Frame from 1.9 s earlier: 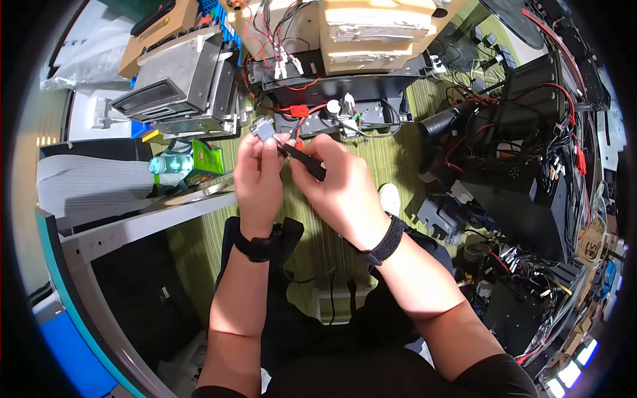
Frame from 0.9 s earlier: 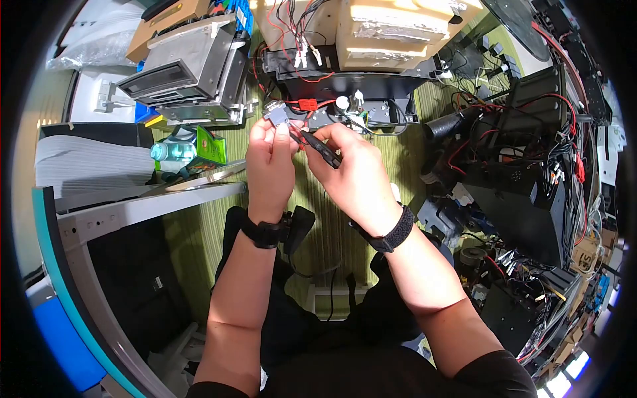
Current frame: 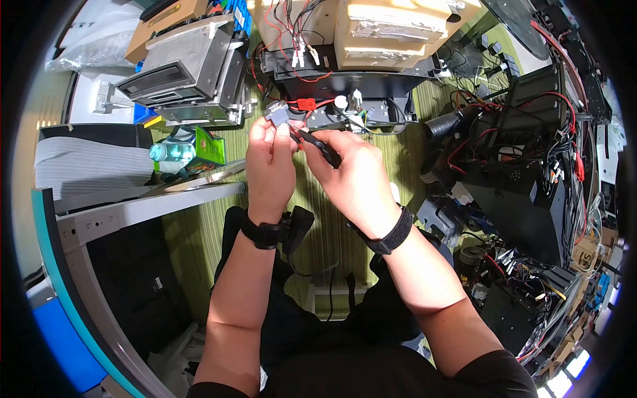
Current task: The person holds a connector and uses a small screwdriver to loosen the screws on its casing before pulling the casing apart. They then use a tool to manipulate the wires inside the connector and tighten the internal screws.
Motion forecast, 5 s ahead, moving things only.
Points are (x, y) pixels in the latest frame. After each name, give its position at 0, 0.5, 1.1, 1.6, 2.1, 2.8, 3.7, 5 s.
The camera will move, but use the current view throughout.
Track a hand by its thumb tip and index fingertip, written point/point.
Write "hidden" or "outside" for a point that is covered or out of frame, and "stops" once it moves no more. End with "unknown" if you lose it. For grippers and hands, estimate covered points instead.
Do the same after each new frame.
gray and blue serial connector: (278, 114) (284, 114) (283, 115) (288, 115) (291, 115) (296, 115) (313, 85) (316, 90)
small black screwdriver: (318, 145) (310, 140) (319, 146) (312, 142) (322, 147) (312, 143) (343, 104) (338, 113)
left hand: (285, 123)/(287, 116) (289, 124)/(291, 118) (289, 125)/(289, 116) (291, 125)/(294, 117) (292, 125)/(297, 117) (297, 129)/(301, 116) (312, 96)/(308, 86) (313, 102)/(308, 91)
right hand: (313, 150)/(319, 137) (318, 143)/(316, 144) (313, 150)/(322, 148) (318, 146)/(319, 156) (315, 150)/(323, 149) (317, 147)/(319, 153) (337, 102)/(339, 105) (329, 114)/(333, 122)

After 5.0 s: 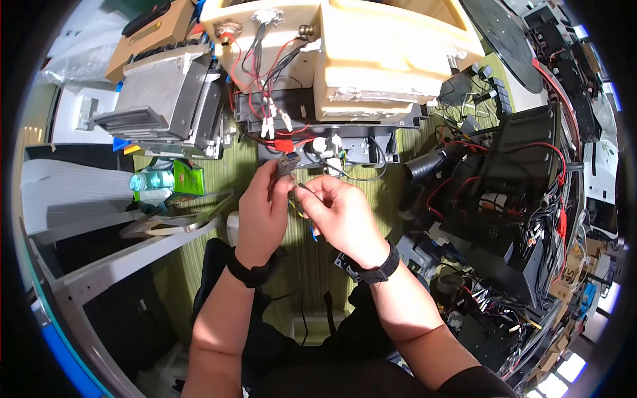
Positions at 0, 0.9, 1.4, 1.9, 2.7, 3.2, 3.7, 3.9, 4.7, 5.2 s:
gray and blue serial connector: (288, 163) (279, 188) (278, 209) (285, 213) (283, 216) (284, 216) (286, 217) (289, 217) (283, 211) (281, 209)
small black screwdriver: (310, 193) (302, 238) (302, 237) (310, 236) (313, 231) (313, 231) (319, 231) (309, 236) (311, 231) (308, 229)
left hand: (284, 180)/(280, 162) (274, 207)/(274, 186) (266, 220)/(262, 204) (269, 221)/(265, 215) (269, 223)/(265, 207) (274, 223)/(269, 207) (274, 222)/(269, 205) (278, 223)/(274, 206) (269, 220)/(265, 202) (268, 219)/(262, 199)
right hand: (300, 196)/(305, 201) (300, 214)/(286, 232) (299, 220)/(288, 228) (305, 218)/(296, 229) (296, 232)/(304, 228) (296, 230)/(306, 223) (300, 231)/(307, 223) (303, 227)/(302, 229) (296, 232)/(304, 227) (292, 231)/(304, 221)

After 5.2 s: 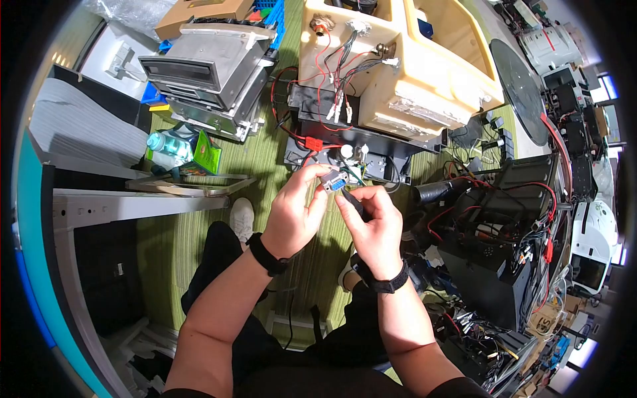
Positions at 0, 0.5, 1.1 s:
gray and blue serial connector: (334, 181) (330, 168) (329, 181)
right hand: (341, 201)/(351, 196) (339, 201)/(351, 199) (343, 209)/(346, 217)

